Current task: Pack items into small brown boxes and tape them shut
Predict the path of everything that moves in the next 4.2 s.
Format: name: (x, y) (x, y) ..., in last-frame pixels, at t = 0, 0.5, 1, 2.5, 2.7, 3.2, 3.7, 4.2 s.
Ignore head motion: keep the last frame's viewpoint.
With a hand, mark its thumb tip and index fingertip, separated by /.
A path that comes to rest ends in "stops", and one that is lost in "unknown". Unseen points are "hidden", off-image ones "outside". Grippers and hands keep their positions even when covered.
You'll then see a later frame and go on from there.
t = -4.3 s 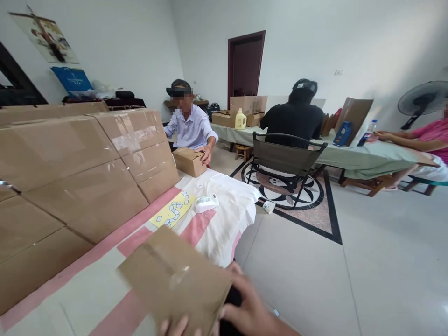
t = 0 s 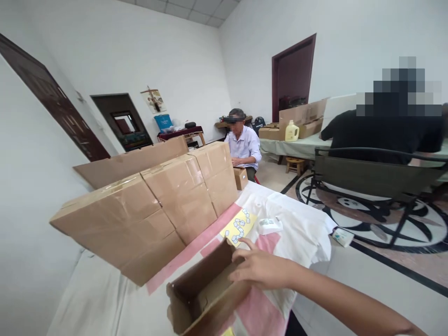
small brown cardboard box: (206, 291) (203, 291) (200, 300) (205, 280) stops
small yellow carton: hidden (214, 279) (209, 301) hidden hidden hidden hidden hidden
right hand: (243, 279)/(228, 286) (239, 283)/(228, 291) (228, 294)/(226, 287) (270, 228)/(274, 225) (271, 224)/(277, 223) (273, 214)/(280, 222) (268, 225)/(271, 220) (275, 230)/(275, 233)

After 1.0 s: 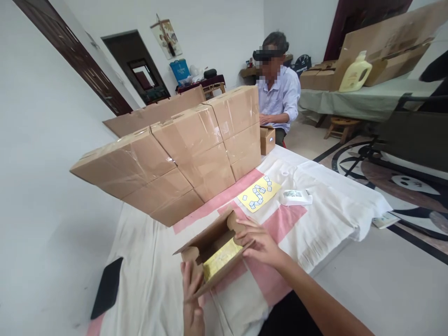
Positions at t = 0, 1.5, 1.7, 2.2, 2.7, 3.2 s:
small brown cardboard box: (214, 254) (220, 238) stops
left hand: (190, 300)/(198, 264) (217, 253)/(211, 235) (218, 253)/(210, 235) (219, 254)/(210, 235) stops
right hand: (241, 257)/(240, 249) (296, 200)/(302, 197) (298, 196)/(305, 196) (304, 186)/(310, 196) (294, 197)/(299, 191) (302, 203)/(301, 206)

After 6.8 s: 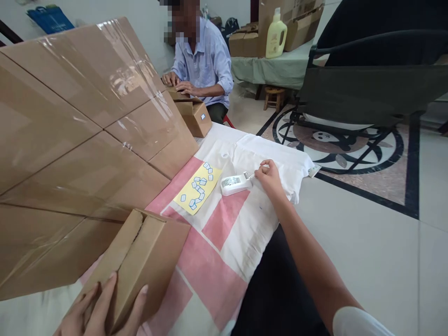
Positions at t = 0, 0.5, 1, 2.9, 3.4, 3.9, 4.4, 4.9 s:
small brown cardboard box: hidden hidden (141, 257) hidden hidden (130, 255) (109, 283) (125, 288)
right hand: (256, 173)/(262, 166) (257, 171)/(263, 163) (261, 166)/(268, 165) (248, 173)/(246, 169) (246, 176)/(243, 170) (242, 179)/(244, 175) (196, 186)/(192, 175) (114, 243)/(108, 237)

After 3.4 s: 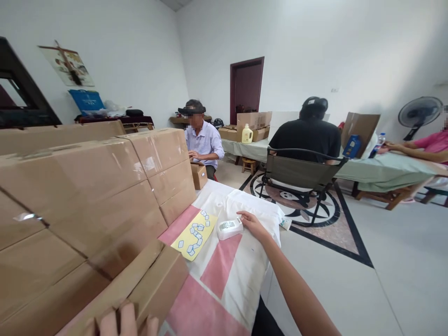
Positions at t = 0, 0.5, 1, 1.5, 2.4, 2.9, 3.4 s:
small brown cardboard box: hidden (132, 301) (117, 326) (132, 335) outside (130, 335) (136, 331)
right hand: (239, 219)/(236, 215) (237, 221)/(236, 220) (209, 221)/(205, 214) (132, 277)/(124, 272) (155, 273)/(144, 270) (139, 286)/(135, 267) (149, 282)/(138, 282)

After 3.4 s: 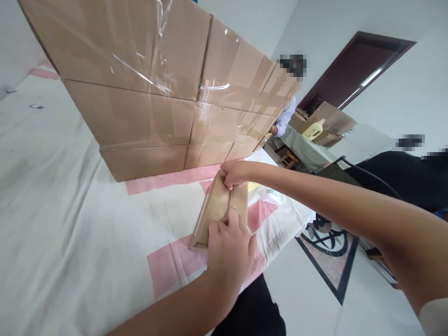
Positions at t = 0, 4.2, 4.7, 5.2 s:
small brown cardboard box: (220, 211) (277, 156) stops
right hand: (232, 190)/(226, 184) (278, 188)/(284, 177) (247, 217)/(246, 200) (244, 209)/(243, 196)

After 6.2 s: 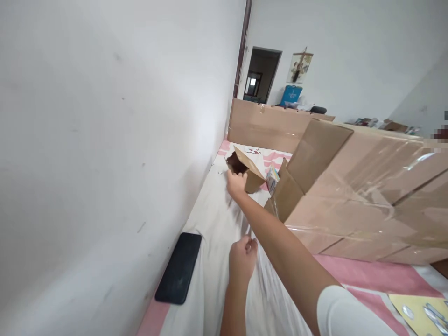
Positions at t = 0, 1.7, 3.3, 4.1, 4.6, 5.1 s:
small brown cardboard box: (246, 170) (216, 180) (225, 167) outside outside hidden
blue snack packet: (272, 180) (269, 186) (228, 198) outside outside outside
left hand: (253, 241)/(250, 250) (264, 241)/(265, 255) (283, 250)/(278, 261) unknown
right hand: (233, 181)/(229, 173) (252, 177)/(261, 172) (227, 176)/(230, 177) (347, 332)/(325, 303) outside outside

